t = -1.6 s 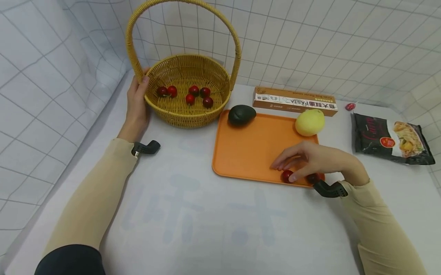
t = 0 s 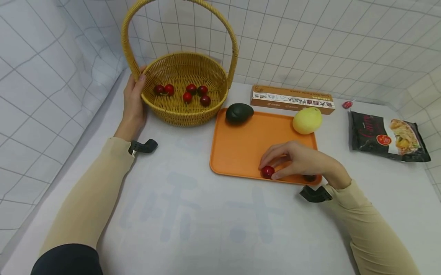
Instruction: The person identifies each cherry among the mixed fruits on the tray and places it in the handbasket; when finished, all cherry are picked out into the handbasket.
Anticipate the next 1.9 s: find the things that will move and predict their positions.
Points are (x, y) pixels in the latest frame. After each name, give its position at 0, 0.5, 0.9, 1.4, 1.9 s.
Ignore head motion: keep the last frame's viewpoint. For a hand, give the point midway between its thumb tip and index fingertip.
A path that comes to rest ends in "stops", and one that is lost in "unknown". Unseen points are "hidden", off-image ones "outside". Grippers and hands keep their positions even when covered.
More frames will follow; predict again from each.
dark red cherry: (267, 172) (260, 157) (231, 120) (203, 85) (194, 79)
right hand: (260, 173) (252, 158) (222, 122) (194, 85) (185, 75)

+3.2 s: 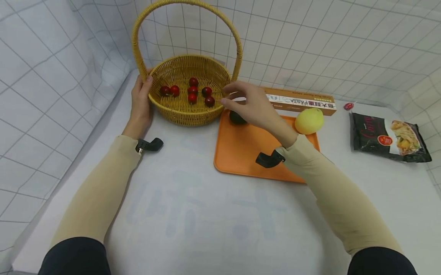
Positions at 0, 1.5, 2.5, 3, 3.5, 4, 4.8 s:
dark red cherry: hidden (312, 174) (304, 175) (285, 173) (284, 169) (259, 134) (193, 89)
right hand: (215, 96) (292, 155) (298, 175) (279, 173) (277, 171) (250, 135) (184, 91)

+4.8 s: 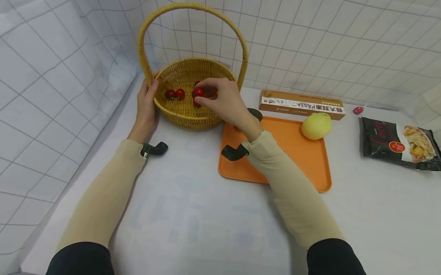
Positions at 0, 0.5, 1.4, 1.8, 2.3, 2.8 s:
dark red cherry: (198, 92) (193, 103) (172, 103) stops
right hand: (189, 95) (184, 103) (190, 104) (188, 107) (220, 120) (277, 144)

